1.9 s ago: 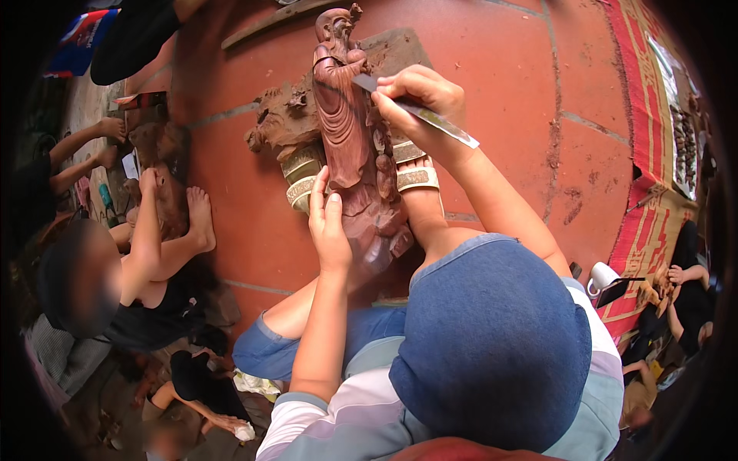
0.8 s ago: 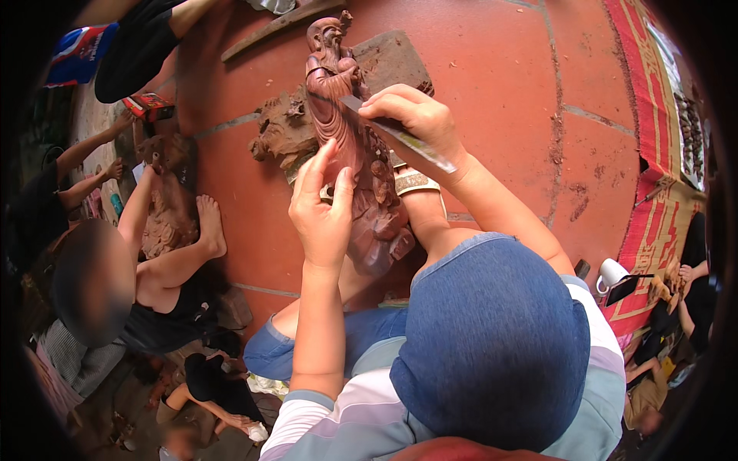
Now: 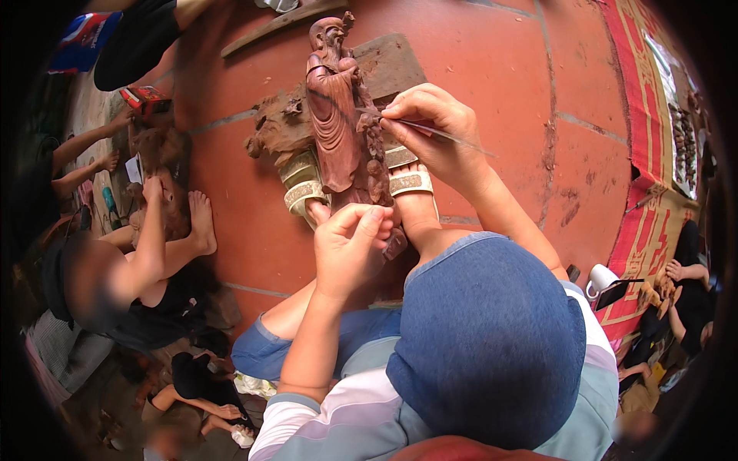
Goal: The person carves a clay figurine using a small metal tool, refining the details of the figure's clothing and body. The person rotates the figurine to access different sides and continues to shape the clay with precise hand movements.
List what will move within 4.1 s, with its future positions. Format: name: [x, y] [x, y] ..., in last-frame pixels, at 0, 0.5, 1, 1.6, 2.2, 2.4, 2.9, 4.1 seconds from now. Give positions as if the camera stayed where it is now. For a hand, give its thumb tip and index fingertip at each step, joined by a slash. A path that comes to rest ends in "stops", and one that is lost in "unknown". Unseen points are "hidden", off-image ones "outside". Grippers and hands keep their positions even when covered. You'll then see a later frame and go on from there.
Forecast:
flat metal scraper blade: [427, 130] [406, 137] [492, 154] [416, 192] [389, 195] [396, 175] [390, 204] [389, 210]
left hand: [377, 209]/[387, 203] [428, 217]/[435, 199] [389, 246]/[326, 208] [363, 239]/[312, 209] [376, 211]/[402, 182] [374, 189]/[396, 163] [375, 199]/[392, 176] [365, 198]/[386, 180]
right hand: [387, 123]/[391, 111] [369, 131]/[370, 120] [466, 146]/[468, 140] [380, 186]/[373, 171] [375, 194]/[360, 190] [377, 175]/[367, 170] [376, 195]/[366, 195] [370, 200]/[365, 198]

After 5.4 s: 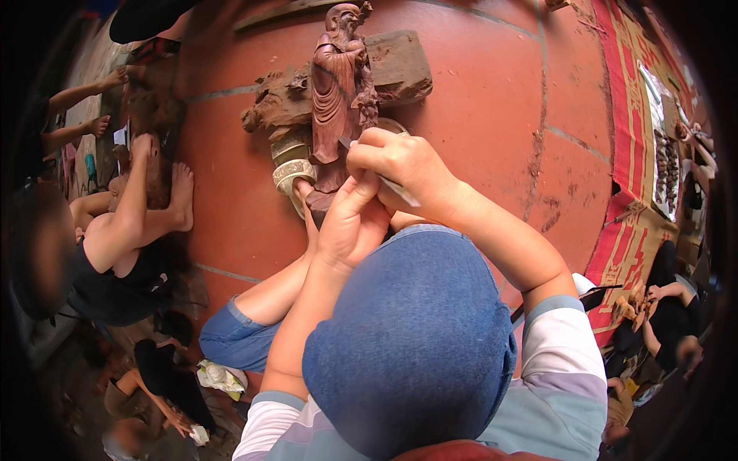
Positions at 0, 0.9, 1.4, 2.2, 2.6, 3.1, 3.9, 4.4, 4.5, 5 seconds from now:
reddish-brown carved figurine: [339, 115] [339, 115] [340, 119] [348, 109] [359, 117] [356, 120] [349, 126] stops
flat metal scraper blade: [387, 182] [430, 147] [390, 155] [652, 344] [578, 290] [476, 179] [422, 221] [412, 217] [414, 209] [391, 74]
left hand: [365, 169]/[379, 151] [332, 164]/[332, 147] [360, 200]/[361, 193] [367, 180]/[371, 172] [344, 171]/[349, 163] [342, 173]/[345, 167] [404, 247]/[410, 237] [410, 249]/[406, 252] [406, 235]/[411, 241] [333, 160]/[314, 141]
right hand: [365, 170]/[362, 165] [403, 145]/[397, 132] [360, 150]/[355, 136] [661, 336]/[666, 318] [572, 286]/[576, 274] [469, 171]/[466, 168] [414, 241]/[407, 222] [409, 186]/[396, 167] [393, 177]/[378, 156] [360, 116]/[358, 102]

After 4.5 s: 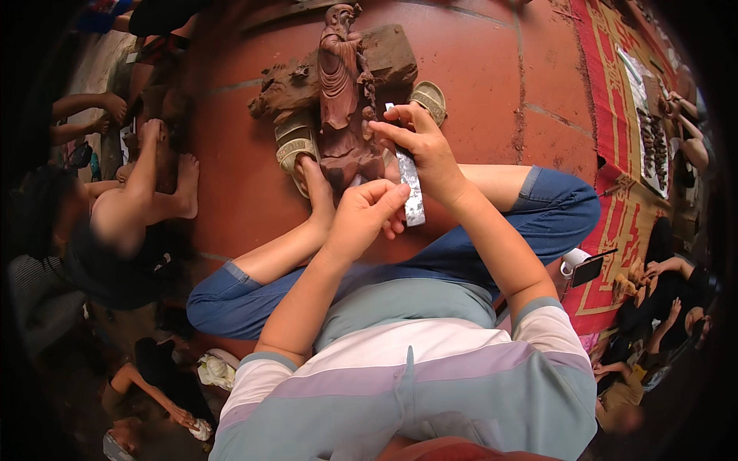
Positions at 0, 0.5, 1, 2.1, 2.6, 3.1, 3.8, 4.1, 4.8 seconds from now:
flat metal scraper blade: [406, 165] [380, 57] [372, 53] [381, 42] [423, 75] [409, 94] [396, 105] [415, 81] [409, 74]
left hand: [400, 187]/[406, 195] [333, 134]/[315, 120] [335, 137]/[320, 122] stops
right hand: [386, 140]/[372, 120] [356, 93]/[353, 82] [355, 94]/[352, 78] [356, 78]/[353, 66] [377, 78]/[379, 70] [368, 84]/[370, 77] [362, 93]/[369, 88] [367, 69]/[372, 69] [365, 62]/[367, 58]

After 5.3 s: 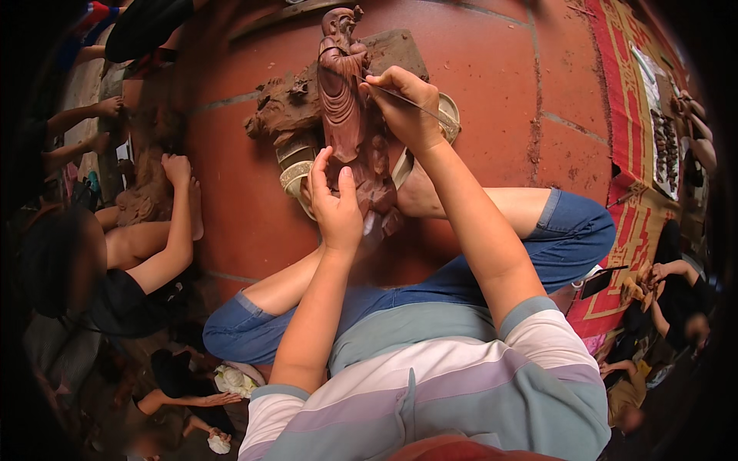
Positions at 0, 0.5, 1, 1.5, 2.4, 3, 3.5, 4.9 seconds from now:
flat metal scraper blade: [411, 104] [402, 125] [390, 141] [415, 89] [399, 142] [389, 172] [392, 151] [393, 165]
right hand: [361, 88]/[374, 84] [362, 112]/[376, 109] [362, 141]/[373, 137] [370, 80]/[373, 74] [363, 129]/[367, 120] [368, 143]/[368, 137] [364, 123]/[368, 124] [364, 137]/[370, 133]

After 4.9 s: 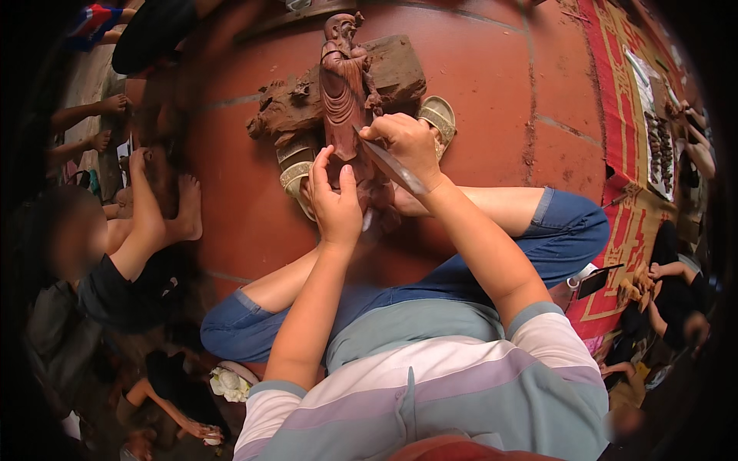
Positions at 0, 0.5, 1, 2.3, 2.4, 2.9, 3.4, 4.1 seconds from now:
flat metal scraper blade: [392, 163] [402, 143] [394, 146] [399, 135] [397, 134] [392, 163] [387, 165] [384, 147]
right hand: [364, 135]/[370, 132] [369, 122]/[371, 115] [370, 127]/[370, 117] [369, 112]/[371, 108] [370, 114]/[372, 107] [368, 134]/[376, 133] [360, 147]/[361, 139] [362, 133]/[364, 124]

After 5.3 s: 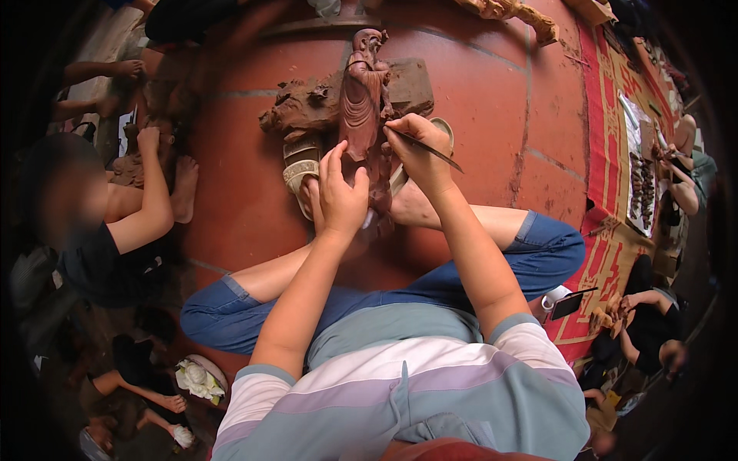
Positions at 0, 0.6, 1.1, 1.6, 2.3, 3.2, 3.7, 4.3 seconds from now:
flat metal scraper blade: [423, 146] [392, 174] [402, 160] [408, 159] [400, 166] [418, 145] [395, 185] [411, 140]
right hand: [387, 132]/[390, 125] [374, 150]/[380, 145] [378, 146]/[381, 136] [380, 147]/[381, 142] [377, 149]/[383, 147] [388, 132]/[391, 128] [382, 152]/[380, 146] [382, 131]/[388, 128]

